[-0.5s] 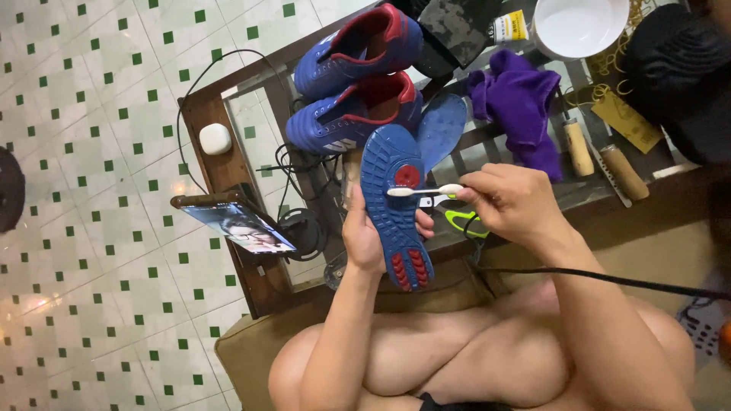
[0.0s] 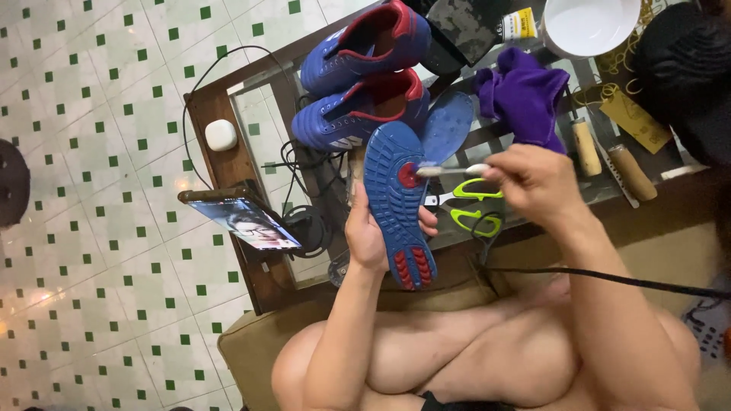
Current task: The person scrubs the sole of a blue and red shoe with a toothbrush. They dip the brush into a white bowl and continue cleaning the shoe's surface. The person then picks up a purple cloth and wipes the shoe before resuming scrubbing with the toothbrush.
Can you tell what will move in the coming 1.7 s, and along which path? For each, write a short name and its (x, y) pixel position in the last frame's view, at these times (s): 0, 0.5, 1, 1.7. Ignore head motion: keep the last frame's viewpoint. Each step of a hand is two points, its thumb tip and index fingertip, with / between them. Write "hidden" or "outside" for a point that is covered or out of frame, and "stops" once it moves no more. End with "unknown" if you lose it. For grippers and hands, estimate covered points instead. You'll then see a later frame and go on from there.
white toothbrush: (467, 170) (461, 175) (443, 196) (459, 175)
right hand: (484, 172)/(488, 170) (478, 176)/(481, 173) (461, 189)/(465, 186) (477, 176)/(480, 177)

